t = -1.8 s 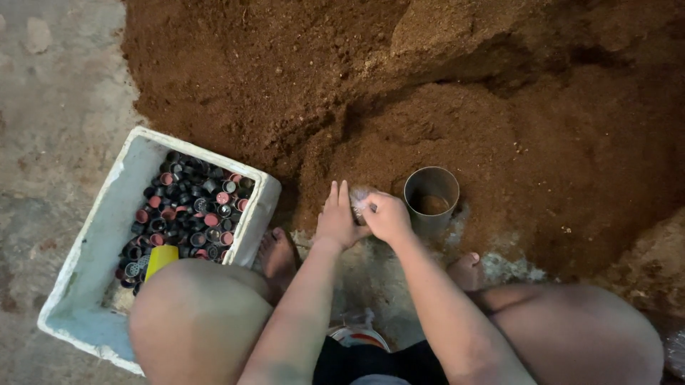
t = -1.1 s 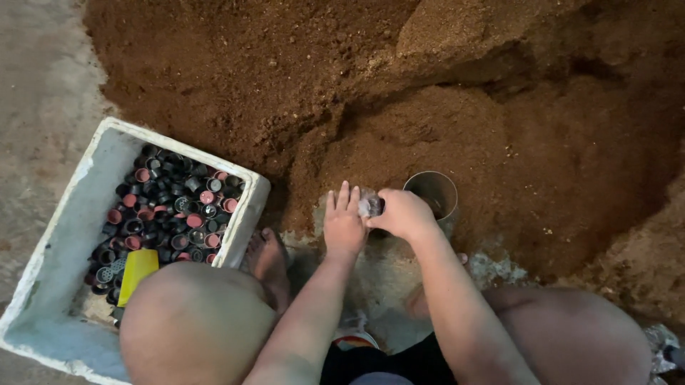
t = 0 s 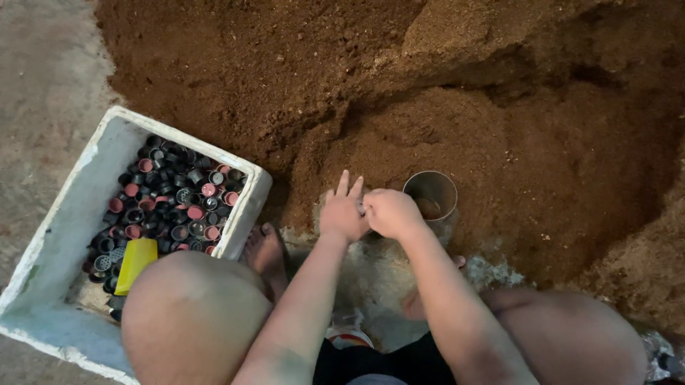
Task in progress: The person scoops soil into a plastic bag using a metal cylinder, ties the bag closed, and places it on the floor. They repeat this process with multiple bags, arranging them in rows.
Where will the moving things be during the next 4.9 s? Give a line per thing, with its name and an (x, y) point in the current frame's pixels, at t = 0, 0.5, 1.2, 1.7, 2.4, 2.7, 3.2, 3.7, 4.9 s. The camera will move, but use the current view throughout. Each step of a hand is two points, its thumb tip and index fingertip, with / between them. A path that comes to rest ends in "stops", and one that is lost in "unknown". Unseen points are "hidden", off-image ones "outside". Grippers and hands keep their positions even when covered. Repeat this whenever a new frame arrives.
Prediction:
gray plastic neck ring: (374, 206) (376, 202) (385, 206) (372, 213) (368, 209) (366, 207) (366, 201) (362, 204) (351, 205)
left hand: (370, 214)/(361, 180) (368, 211)/(369, 188) (372, 199)/(365, 199) (369, 203)/(363, 200) (367, 206)/(363, 199) (369, 208)/(364, 204) (374, 217)/(373, 193) (362, 214)/(363, 198) (361, 214)/(362, 194)
right hand: (370, 208)/(371, 214) (369, 210)/(368, 202) (375, 216)/(384, 197) (367, 226)/(374, 201) (357, 222)/(367, 200) (357, 219)/(363, 200) (356, 207)/(365, 199) (354, 211)/(359, 199) (361, 214)/(362, 199)

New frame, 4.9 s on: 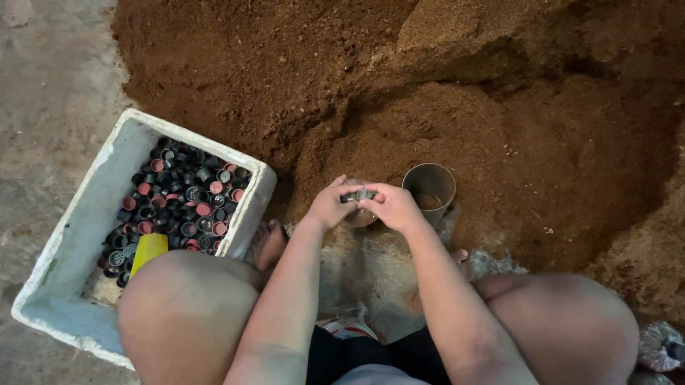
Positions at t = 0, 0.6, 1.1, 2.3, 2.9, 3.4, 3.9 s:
left hand: (362, 206)/(363, 187) (358, 207)/(356, 190) (356, 210)/(354, 197) (370, 212)/(363, 193) stops
right hand: (361, 204)/(363, 191) (363, 197)/(369, 199) (358, 195)/(368, 205) (363, 196)/(371, 207) (367, 202)/(369, 198) (370, 204)/(375, 203) (369, 205)/(378, 209)

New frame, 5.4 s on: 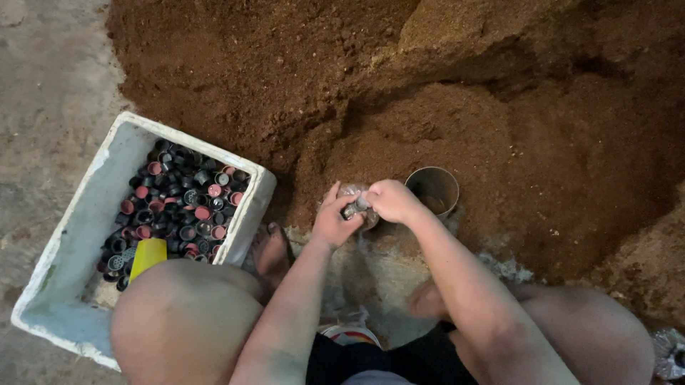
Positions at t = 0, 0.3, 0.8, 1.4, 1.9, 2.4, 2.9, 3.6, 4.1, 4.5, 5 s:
right hand: (365, 200)/(368, 208) (376, 200)/(372, 210) (379, 203)/(379, 209) (366, 216)/(365, 204) (367, 221)/(370, 222) (363, 214)/(364, 209) (363, 222)/(363, 221) (353, 216)/(365, 203) (361, 213)/(359, 211) (355, 218)/(356, 218) (362, 221)/(366, 227)

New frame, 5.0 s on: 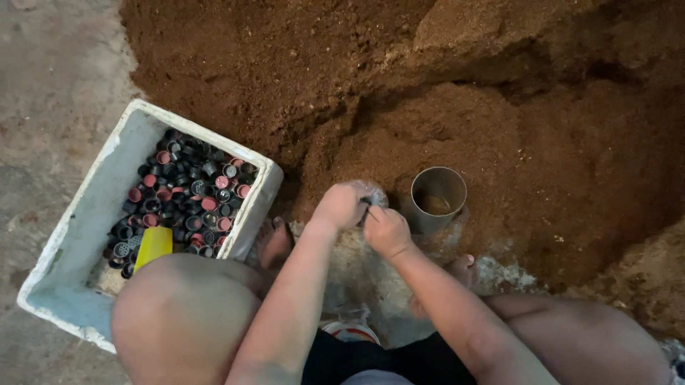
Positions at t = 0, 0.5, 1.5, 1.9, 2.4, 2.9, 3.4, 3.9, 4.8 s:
left hand: (367, 204)/(373, 198) (371, 205)/(367, 195) (364, 197)/(362, 198) (363, 193)/(361, 195) (363, 196)/(357, 198) (361, 198)/(360, 201) (358, 193)/(358, 196) (360, 197)/(354, 189) (376, 210)/(370, 188)
right hand: (369, 219)/(373, 225) (368, 221)/(368, 219) (367, 227)/(375, 232) (365, 216)/(372, 219) (369, 210)/(368, 194) (369, 209)/(368, 191) (369, 209)/(369, 194) (370, 209)/(365, 194) (380, 212)/(383, 184)

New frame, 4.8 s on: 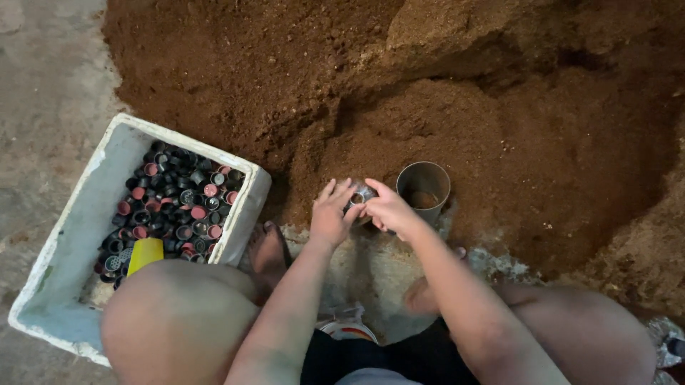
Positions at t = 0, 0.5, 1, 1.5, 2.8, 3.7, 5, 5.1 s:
soil-filled clear plastic bag: (359, 200) (353, 203) (356, 202) (354, 201) (350, 203) (350, 203) (388, 213) (418, 214)
black plastic cap: hidden (390, 212) (378, 195) (360, 194) (352, 202) (354, 202) (394, 200) (425, 198)
left hand: (363, 208)/(355, 187) (367, 210)/(358, 190) (365, 209)/(357, 190) (362, 210)/(357, 189) (359, 221)/(356, 195) (357, 199)/(335, 186) (406, 173)/(379, 179) (434, 178)/(404, 175)
right hand: (366, 210)/(368, 182) (376, 176)/(370, 189) (368, 176)/(376, 186) (349, 195)/(362, 187) (354, 211)/(356, 198) (356, 198)/(367, 187) (402, 194)/(406, 184) (442, 194)/(439, 181)

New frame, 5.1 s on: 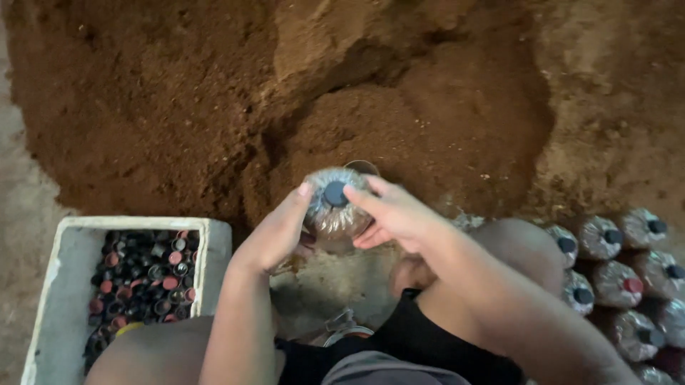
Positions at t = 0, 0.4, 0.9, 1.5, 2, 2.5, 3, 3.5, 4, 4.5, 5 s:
soil-filled clear plastic bag: (336, 209) (493, 145) (510, 138) (622, 219) outside (631, 373) (582, 346) (581, 343) (591, 347) (598, 347) hidden
black plastic cap: (336, 194) (510, 127) (516, 133) (634, 218) outside (637, 382) (587, 354) (586, 351) (599, 354) (607, 353) hidden
left hand: (318, 176)/(313, 182) (494, 108)/(445, 116) (511, 107)/(477, 126) (652, 177)/(592, 186) outside/(677, 294) (663, 349)/(627, 338) (554, 350)/(543, 315) (568, 348)/(553, 316) (579, 355)/(566, 321) (563, 279)/(553, 270) (615, 289)/(587, 283)
right hand: (349, 185)/(355, 175) (507, 142)/(504, 108) (536, 130)/(513, 135) outside/(627, 218) outside outside (597, 360)/(559, 352) (578, 357)/(562, 349) (583, 368)/(561, 347) (546, 300)/(534, 300) (621, 325)/(620, 338)

